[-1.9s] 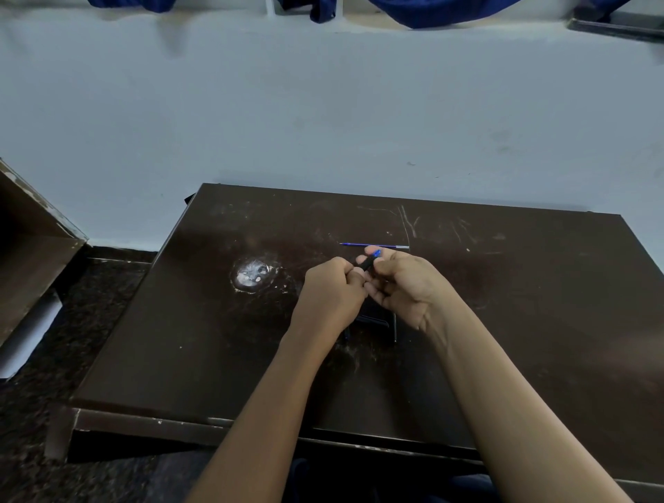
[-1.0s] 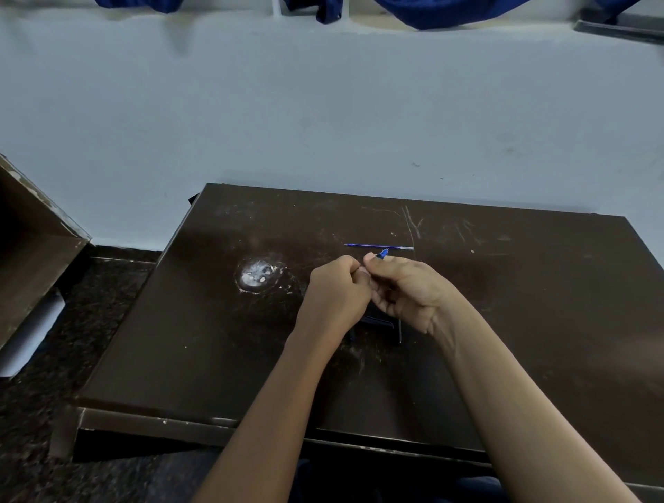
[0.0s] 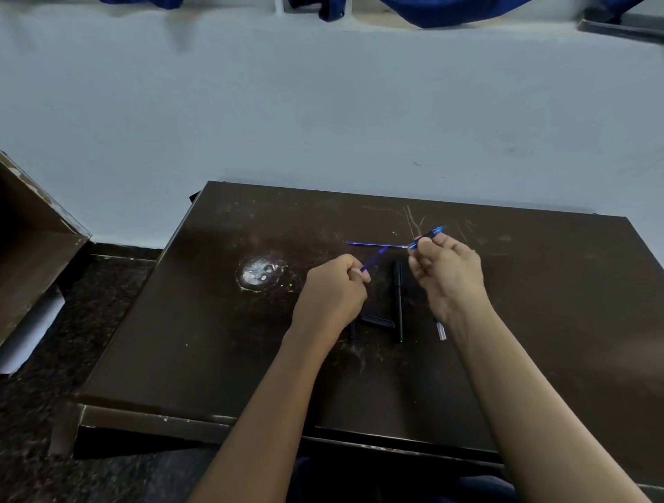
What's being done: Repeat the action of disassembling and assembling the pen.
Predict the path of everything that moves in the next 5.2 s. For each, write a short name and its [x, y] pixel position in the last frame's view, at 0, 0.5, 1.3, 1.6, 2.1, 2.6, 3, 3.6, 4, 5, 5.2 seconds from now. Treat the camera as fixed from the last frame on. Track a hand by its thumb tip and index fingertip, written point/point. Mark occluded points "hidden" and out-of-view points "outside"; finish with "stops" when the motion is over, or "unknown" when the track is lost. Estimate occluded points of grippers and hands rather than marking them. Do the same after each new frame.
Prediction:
blue-tipped pen grip section: [426, 236] [372, 306] [378, 315] stops
blue ink refill: [373, 259] [360, 255] [368, 256] [412, 223] [362, 225] [354, 236] [349, 236] [350, 237] [349, 236] [379, 239] [379, 239]
blue ink refill: [439, 328] [439, 328] [439, 328] [439, 328] [439, 328] [439, 328] [439, 328] [439, 328] [439, 328] [439, 328] [436, 301]
left hand: [351, 265]/[368, 275] [343, 262]/[357, 269] [353, 266]/[363, 274] [353, 268]/[369, 276] [354, 267]/[372, 275] [351, 266]/[368, 273] [349, 265]/[367, 273] [348, 265]/[365, 273] [349, 264]/[366, 273] [349, 272]/[355, 275] [348, 273]/[354, 276]
right hand: [417, 241]/[421, 235] [384, 308]/[373, 301] [362, 261]/[360, 256] [422, 221]/[414, 205] [378, 228]/[370, 231] [373, 235]/[366, 239] [364, 239]/[365, 240] [368, 238]/[367, 239] [366, 239]/[367, 237] [429, 302]/[451, 297] [436, 306]/[450, 300]

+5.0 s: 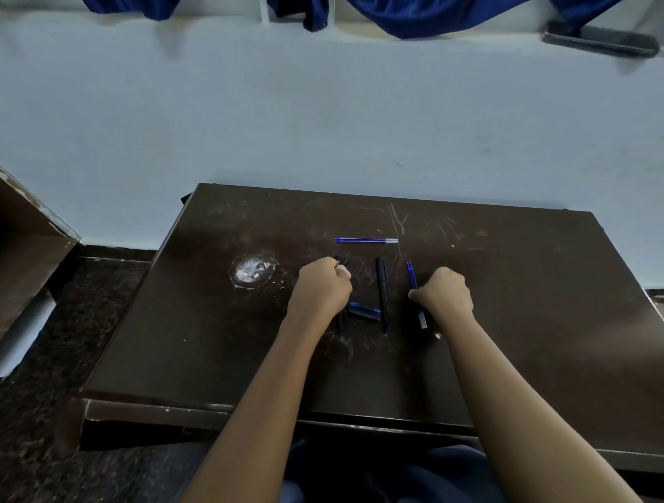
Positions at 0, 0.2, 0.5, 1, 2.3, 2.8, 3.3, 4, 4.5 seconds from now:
black pen barrel: [341, 263] [342, 264] [341, 268] [341, 258] [333, 247] [336, 246] [338, 249] [336, 249] [331, 253]
blue-tipped pen grip section: [364, 308] [364, 308] [364, 308] [364, 308] [357, 303] [392, 204] [375, 211] [359, 224] [358, 225]
blue ink refill: [415, 292] [415, 292] [416, 292] [375, 218] [338, 227] [342, 228] [346, 232] hidden hidden
left hand: [336, 268]/[342, 271] [335, 269]/[341, 271] [326, 275]/[340, 274] [331, 259]/[348, 268] [319, 244]/[338, 250] [320, 246]/[339, 250] [325, 246]/[343, 251] [320, 246]/[333, 250] [332, 254]/[340, 250]
right hand: [411, 295]/[431, 289] [418, 298]/[430, 292] [416, 293]/[426, 295] [376, 224]/[370, 221] [360, 310]/[363, 294] [392, 205]/[388, 206] [376, 211]/[372, 209] [359, 227]/[356, 224] [355, 224]/[353, 225]

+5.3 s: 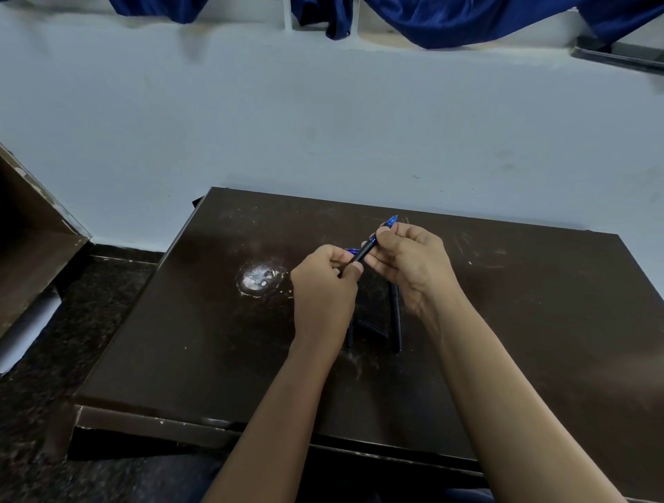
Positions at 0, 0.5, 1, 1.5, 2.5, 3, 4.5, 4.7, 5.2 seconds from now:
black pen barrel: [354, 260] [355, 257] [360, 255] [362, 253] [358, 259] [347, 260] [348, 271] stops
blue-tipped pen grip section: [383, 230] [373, 231] [373, 229] [372, 231] [371, 233] [361, 240] hidden hidden hidden
black pen cap: [371, 330] [371, 330] [371, 330] [371, 330] [371, 330] hidden [368, 256] [366, 260] [364, 263]
left hand: [354, 255]/[356, 256] [351, 252]/[353, 263] [348, 242]/[356, 267] [360, 252]/[365, 271] [350, 259]/[368, 277] [331, 263]/[346, 276] [335, 273]/[352, 286] stops
right hand: [377, 229]/[376, 231] [369, 235]/[366, 233] [364, 231]/[366, 232] [364, 234]/[365, 236] [360, 237]/[358, 242] [371, 334]/[372, 311] [381, 256]/[367, 245] [374, 262]/[363, 253] [371, 258]/[360, 256]

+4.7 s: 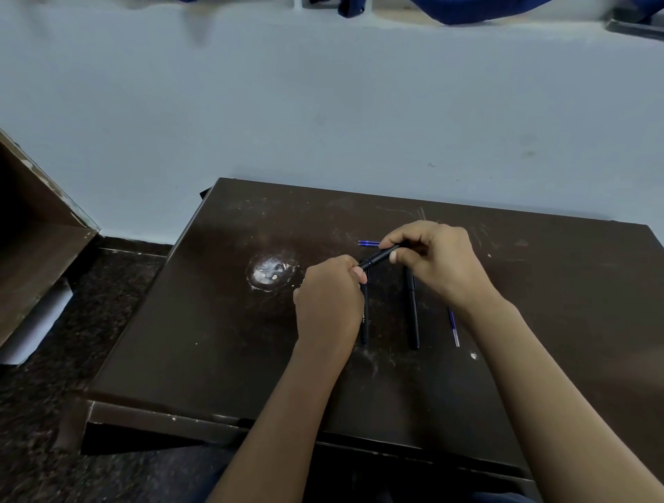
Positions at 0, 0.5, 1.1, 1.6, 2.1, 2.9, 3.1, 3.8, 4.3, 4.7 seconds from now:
black pen barrel: [365, 264] [366, 270] [381, 339] [386, 353] [390, 277] [396, 273] [395, 272] [402, 325] stops
black pen cap: [386, 253] [384, 256] [389, 285] [382, 288] [392, 274] [398, 269] [398, 269] hidden hidden hidden
black pen barrel: [365, 319] [365, 319] hidden hidden hidden hidden hidden [355, 273] [368, 275] [376, 273]
black pen cap: hidden hidden [364, 273] [364, 273] [364, 273] [364, 273] [364, 273] [354, 243] [375, 264] [380, 264]
left hand: [350, 266]/[365, 280] [355, 267]/[367, 280] [370, 289]/[363, 286] [365, 290]/[363, 285] [362, 288]/[363, 283] [361, 288]/[362, 284] [359, 287]/[361, 284] [344, 255]/[339, 266] [358, 281]/[370, 288] [364, 264]/[368, 287]
right hand: [393, 255]/[380, 246] [389, 251]/[377, 249] [372, 293]/[388, 272] [379, 327]/[384, 295] [391, 316]/[393, 282] [400, 310]/[401, 277] [399, 306]/[401, 277] [351, 291]/[354, 300] [378, 242]/[380, 266] [378, 245]/[379, 267]

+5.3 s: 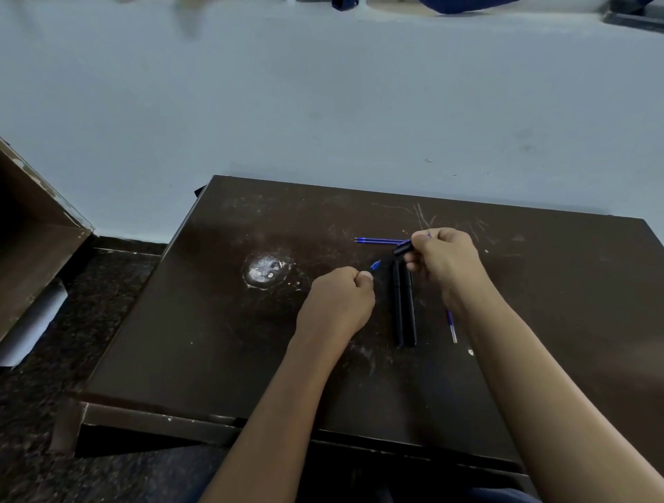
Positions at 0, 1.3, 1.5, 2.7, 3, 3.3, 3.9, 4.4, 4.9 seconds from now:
black pen cap: [409, 246] [368, 316] stops
blue-tipped pen grip section: [375, 267] [370, 256] [374, 246] [370, 244] [371, 243] [370, 243] [365, 249] [389, 232] [370, 268]
blue ink refill: hidden hidden hidden hidden hidden hidden hidden [371, 256] [361, 239]
left hand: [361, 267]/[365, 289] [362, 266]/[359, 286] [363, 255]/[373, 287] [359, 252]/[370, 279] [357, 252]/[367, 282] [357, 252]/[367, 282] [360, 253]/[369, 267] [362, 262]/[378, 272] [342, 255]/[361, 264]
right hand: [415, 240]/[409, 240] [355, 253]/[355, 265] [363, 246]/[355, 248] [364, 245]/[359, 237] [362, 247]/[350, 236] [358, 247]/[354, 243] [359, 242]/[351, 246] [386, 235]/[380, 220] [381, 276]/[372, 267]

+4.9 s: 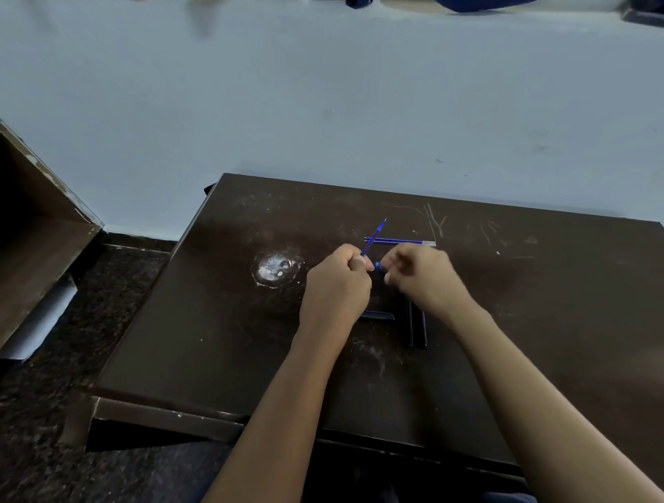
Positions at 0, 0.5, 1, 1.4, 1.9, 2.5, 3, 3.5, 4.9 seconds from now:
blue-tipped pen grip section: [381, 268] [373, 305] [380, 307] [388, 310] stops
blue ink refill: [373, 239] [366, 235] [363, 235] [412, 240] [383, 226] [381, 234] [376, 234] [374, 232] [402, 234]
left hand: [354, 254]/[374, 264] [348, 254]/[367, 262] [358, 258]/[360, 244] [359, 267]/[373, 266] [368, 275]/[378, 266] [372, 275]/[381, 267] [371, 275]/[383, 268] [368, 275]/[383, 269] [372, 271]/[366, 268]
right hand: [392, 276]/[383, 267] [380, 301]/[367, 297] [347, 251]/[336, 246] [415, 241]/[395, 223] [409, 224]/[393, 226] [408, 231]/[392, 233] [390, 240]/[389, 235] [390, 236]/[388, 233] [462, 305]/[467, 305]

